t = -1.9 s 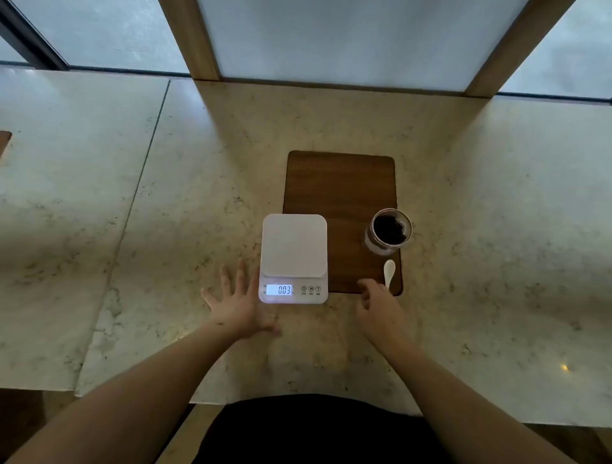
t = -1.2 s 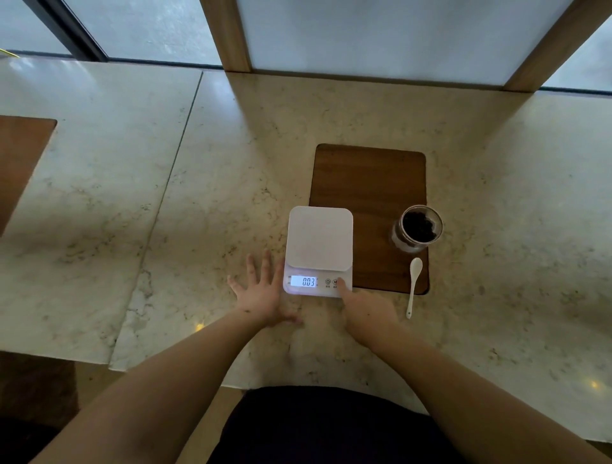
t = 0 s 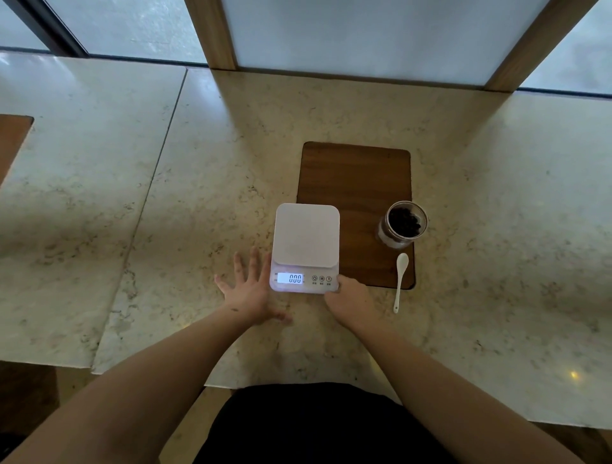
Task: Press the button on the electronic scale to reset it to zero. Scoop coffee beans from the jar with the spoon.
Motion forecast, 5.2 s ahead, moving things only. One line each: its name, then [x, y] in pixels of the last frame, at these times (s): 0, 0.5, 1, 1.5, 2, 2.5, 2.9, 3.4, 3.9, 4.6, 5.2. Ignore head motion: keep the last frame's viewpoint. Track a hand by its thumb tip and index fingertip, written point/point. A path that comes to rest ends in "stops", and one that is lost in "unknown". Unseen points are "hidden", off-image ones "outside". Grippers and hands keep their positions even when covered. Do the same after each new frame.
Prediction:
small white spoon: [400, 278] [400, 278] [397, 276] [400, 249] [430, 215] [422, 223] [418, 225] [418, 228] [415, 232] [426, 220] [418, 233]
right hand: [329, 289]/[327, 283] [343, 290]/[344, 277] [393, 291]/[396, 303] [414, 259]/[410, 267] [447, 221]/[446, 224] [435, 224]/[431, 232] [428, 226]/[424, 236] [427, 231]/[424, 242] [423, 243]/[422, 245] [436, 228]/[437, 241] [432, 236]/[427, 245]

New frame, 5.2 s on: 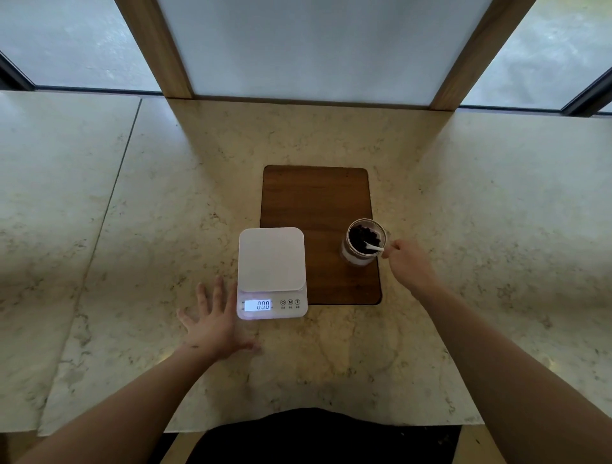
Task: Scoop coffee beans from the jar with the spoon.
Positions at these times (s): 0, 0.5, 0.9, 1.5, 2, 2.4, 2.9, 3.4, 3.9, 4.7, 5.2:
small white spoon: [378, 249] [376, 250] [375, 250] [373, 252] [372, 250] [373, 250] [374, 249] [375, 245] [379, 235] [374, 248] [372, 248]
right hand: [392, 251]/[388, 259] [389, 250]/[381, 261] [387, 251]/[380, 263] [386, 255]/[378, 267] [385, 253]/[378, 265] [386, 256]/[377, 267] [389, 262]/[381, 270] [388, 253]/[379, 262] [399, 249]/[391, 250] [388, 251]/[381, 260] [387, 253]/[380, 262]

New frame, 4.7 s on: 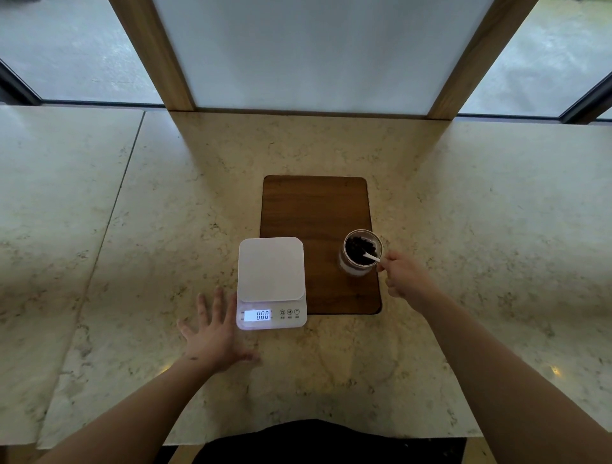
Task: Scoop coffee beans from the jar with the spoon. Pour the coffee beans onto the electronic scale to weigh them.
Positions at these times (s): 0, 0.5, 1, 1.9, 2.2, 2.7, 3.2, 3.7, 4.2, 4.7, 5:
small white spoon: [373, 257] [371, 257] [372, 255] [369, 254] [351, 254] [323, 258] [302, 268] [294, 266] [292, 264] [306, 257] [321, 263]
spoonful of coffee beans: hidden [356, 244] [354, 243] [351, 242] [335, 244] [307, 250] [285, 260] [279, 260] [271, 266] stops
right hand: [386, 260]/[380, 269] [386, 262]/[379, 272] [386, 262]/[380, 270] [384, 261]/[378, 267] [369, 261]/[362, 270] [340, 263]/[333, 274] [316, 271]/[309, 283] [307, 266]/[302, 281] [304, 270]/[307, 279] [320, 268]/[320, 276] [336, 273]/[328, 281]

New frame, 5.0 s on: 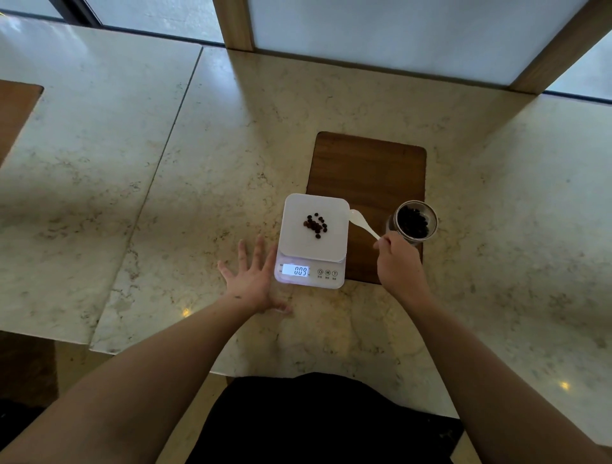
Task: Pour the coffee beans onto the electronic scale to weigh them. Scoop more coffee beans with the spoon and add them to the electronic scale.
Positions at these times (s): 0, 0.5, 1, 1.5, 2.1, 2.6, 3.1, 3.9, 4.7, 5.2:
small white spoon: [369, 229] [420, 218] [441, 219] [427, 228] [418, 235] [419, 220] [417, 231] [415, 235] [413, 236] [419, 231]
left hand: [298, 309]/[271, 240] [299, 305]/[270, 242] [300, 306]/[270, 241] [301, 298]/[265, 240] [301, 306]/[269, 243] [300, 308]/[270, 244] [299, 306]/[268, 242] [303, 294]/[275, 234] [302, 289]/[278, 223] [295, 310]/[271, 233]
right hand: [384, 241]/[374, 248] [432, 232]/[420, 241] [461, 218]/[459, 229] [448, 231]/[445, 243] [428, 235]/[419, 245] [439, 224]/[439, 237] [434, 238]/[433, 251] [426, 239]/[416, 251] [424, 238]/[412, 251] [437, 237]/[434, 252]

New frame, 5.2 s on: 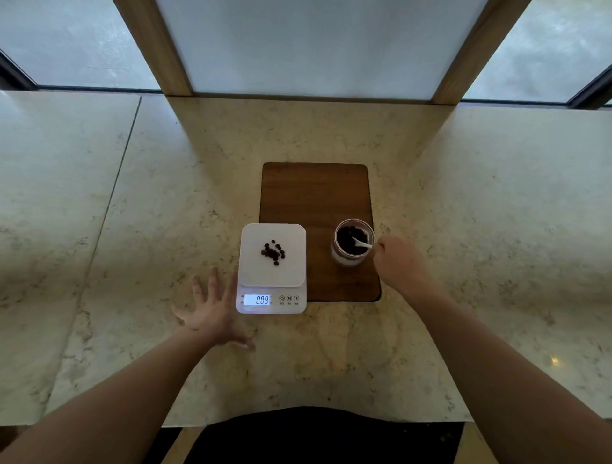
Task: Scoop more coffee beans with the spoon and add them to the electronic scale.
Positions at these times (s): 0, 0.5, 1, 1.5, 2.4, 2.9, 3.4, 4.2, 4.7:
small white spoon: [365, 245] [364, 250] [363, 249] [365, 247] [364, 248] [362, 250] [362, 249] [364, 241] [328, 243]
spoonful of coffee beans: hidden hidden hidden hidden [347, 238] [345, 238] [345, 236] [347, 229] [312, 232]
right hand: [383, 248]/[382, 263] [376, 251]/[368, 266] [376, 252]/[366, 265] [380, 251]/[376, 267] [376, 251]/[368, 263] [374, 257]/[367, 264] [375, 257]/[367, 264] [379, 251]/[370, 258] [345, 251]/[334, 261]

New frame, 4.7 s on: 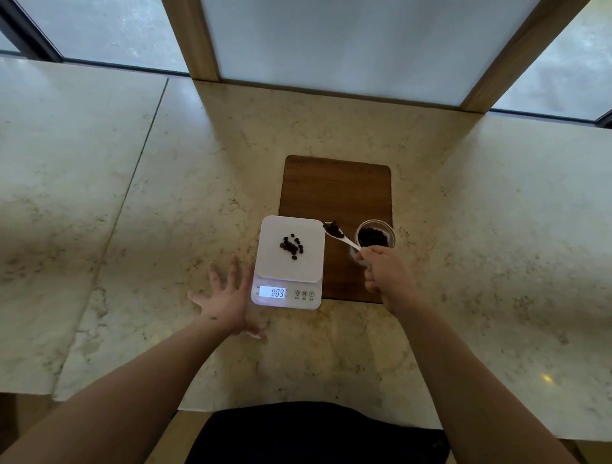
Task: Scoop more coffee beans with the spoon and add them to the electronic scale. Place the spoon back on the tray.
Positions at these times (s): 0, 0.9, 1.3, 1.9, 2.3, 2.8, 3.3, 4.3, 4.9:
small white spoon: [349, 242] [319, 246] [320, 247] [344, 278] [345, 290] [314, 299] [342, 301] [363, 297] [365, 297]
spoonful of coffee beans: [333, 230] [303, 238] [296, 242] stops
right hand: [366, 251]/[354, 260] [334, 249]/[325, 261] [335, 251]/[332, 261] [348, 296]/[344, 310] [347, 308]/[341, 321] [319, 314]/[315, 331] [344, 318]/[336, 332] [369, 309]/[365, 319] [365, 309]/[362, 321]

